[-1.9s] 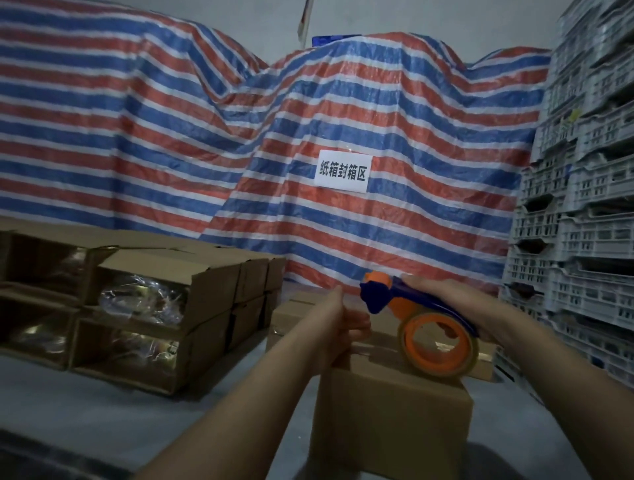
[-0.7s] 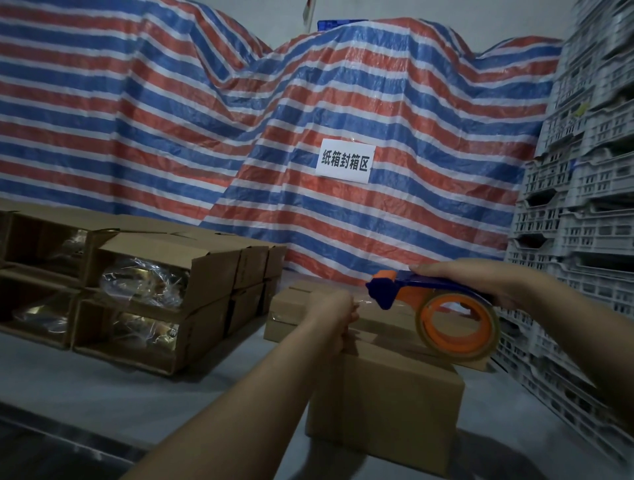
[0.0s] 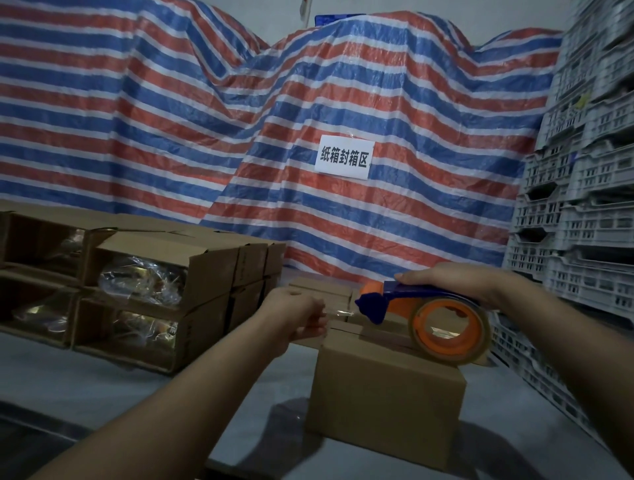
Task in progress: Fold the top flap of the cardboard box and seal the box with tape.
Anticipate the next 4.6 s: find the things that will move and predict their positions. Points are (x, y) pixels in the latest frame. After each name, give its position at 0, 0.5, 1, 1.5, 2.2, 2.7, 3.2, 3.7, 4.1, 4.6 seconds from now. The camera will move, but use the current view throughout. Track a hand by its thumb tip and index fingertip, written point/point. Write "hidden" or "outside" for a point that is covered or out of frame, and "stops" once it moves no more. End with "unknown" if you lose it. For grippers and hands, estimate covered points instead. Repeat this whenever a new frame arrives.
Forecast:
orange and blue tape dispenser: (428, 319) (422, 321) (419, 322) (416, 322) (417, 322) (449, 323) (508, 357) (504, 347) (525, 386) (545, 388)
left hand: (320, 304)/(323, 306) (317, 313)/(318, 320) (323, 324)/(319, 333) (309, 342)/(303, 348) (380, 353)/(358, 317) (376, 364)/(348, 323) (375, 364)/(347, 326) (419, 387)/(396, 336) (431, 395)/(394, 354) (471, 401)/(453, 345)
right hand: (394, 274)/(405, 298) (379, 279)/(395, 298) (378, 279)/(389, 298) (378, 281)/(388, 297) (378, 279)/(395, 299) (405, 283)/(429, 304) (460, 309)/(489, 333) (464, 302)/(496, 329) (492, 329)/(502, 357) (526, 327)/(540, 367)

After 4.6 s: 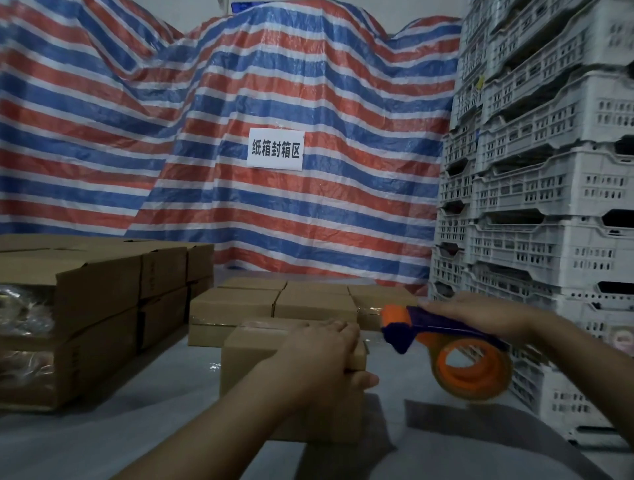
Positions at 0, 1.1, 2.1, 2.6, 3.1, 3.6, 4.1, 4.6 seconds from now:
orange and blue tape dispenser: (449, 346) (441, 403) (451, 392) stops
small brown cardboard box: (293, 381) (292, 381) (293, 382) (308, 359) (425, 286) (409, 331) (398, 324) (398, 322)
left hand: (374, 373)/(361, 322) (377, 376)/(371, 332) (300, 308)/(279, 269) (271, 317)/(268, 320) (425, 283)/(391, 242) (397, 316)/(379, 313) (384, 313)/(368, 310) (328, 278)/(318, 290)
right hand: (418, 294)/(431, 328) (412, 345)/(450, 375) (375, 324)/(374, 319) (342, 335)/(366, 303) (450, 258)/(442, 275) (428, 306)/(420, 316) (423, 290)/(424, 314) (378, 268)/(393, 288)

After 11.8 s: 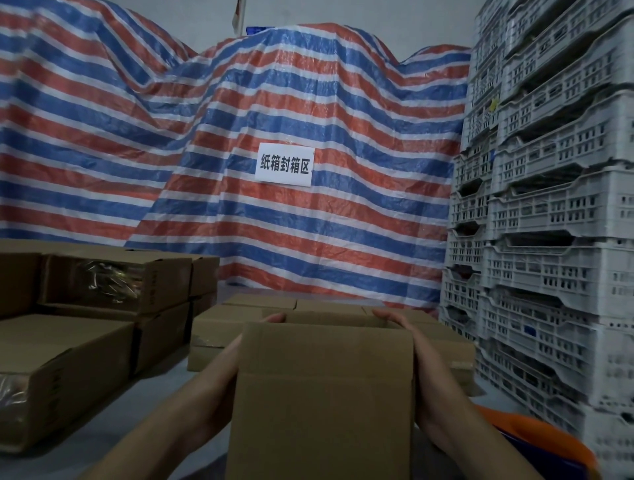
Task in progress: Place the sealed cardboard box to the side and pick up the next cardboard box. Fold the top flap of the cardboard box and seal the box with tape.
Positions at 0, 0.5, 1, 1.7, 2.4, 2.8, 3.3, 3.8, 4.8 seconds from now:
orange and blue tape dispenser: (540, 443) (540, 443) (540, 443) (540, 443) (540, 443) (540, 443) (494, 442) (455, 316) (367, 314)
small brown cardboard box: hidden hidden (323, 403) (322, 422) (323, 434) (318, 438) (320, 435) (324, 435) (328, 438)

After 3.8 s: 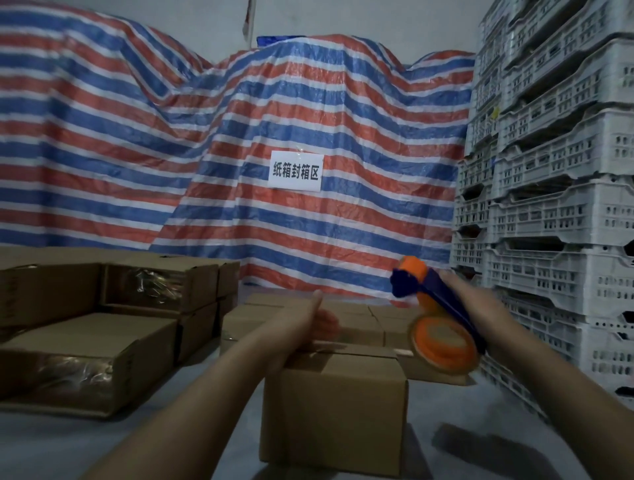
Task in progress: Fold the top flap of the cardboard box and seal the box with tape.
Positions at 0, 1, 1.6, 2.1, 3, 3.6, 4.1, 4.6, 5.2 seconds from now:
orange and blue tape dispenser: (438, 317) (369, 314) (395, 319) (379, 329) (370, 333) (371, 333) (370, 334) (431, 334) (454, 366)
left hand: (321, 291)/(338, 320) (311, 295)/(319, 308) (284, 302)/(294, 310) (267, 318)/(267, 333) (276, 350)/(280, 367) (272, 344)/(272, 378) (291, 336)/(283, 357) (286, 339)/(279, 358) (331, 334)/(320, 312)
right hand: (437, 270)/(432, 304) (348, 264)/(350, 295) (360, 277)/(368, 302) (338, 288)/(352, 308) (328, 300)/(338, 313) (324, 305)/(335, 313) (326, 300)/(340, 308) (377, 297)/(402, 315) (412, 318)/(428, 334)

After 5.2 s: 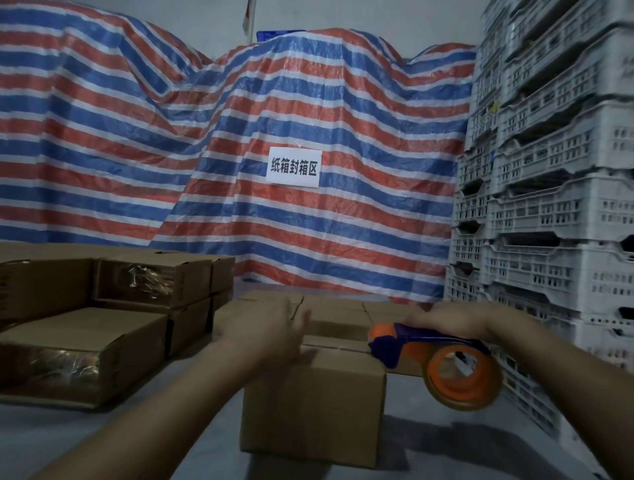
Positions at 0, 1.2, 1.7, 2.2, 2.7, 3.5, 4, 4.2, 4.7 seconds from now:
orange and blue tape dispenser: (439, 361) (447, 404) (467, 412) stops
small brown cardboard box: (314, 401) (314, 402) (314, 403) (313, 404) (310, 399) (234, 377) (232, 360) (237, 348) (234, 347)
left hand: (313, 328)/(304, 307) (389, 392)/(387, 351) (392, 392)/(387, 351) (382, 399)/(373, 320) (272, 364)/(262, 326) (197, 333)/(195, 347) (201, 337)/(197, 335) (205, 333)/(196, 328) (182, 330)/(180, 324)
right hand: (397, 313)/(412, 329) (433, 375)/(469, 394) (395, 327)/(390, 349) (373, 351)/(356, 356) (346, 384)/(361, 352) (290, 333)/(284, 361) (257, 350)/(270, 333) (258, 345)/(279, 333) (295, 330)/(288, 339)

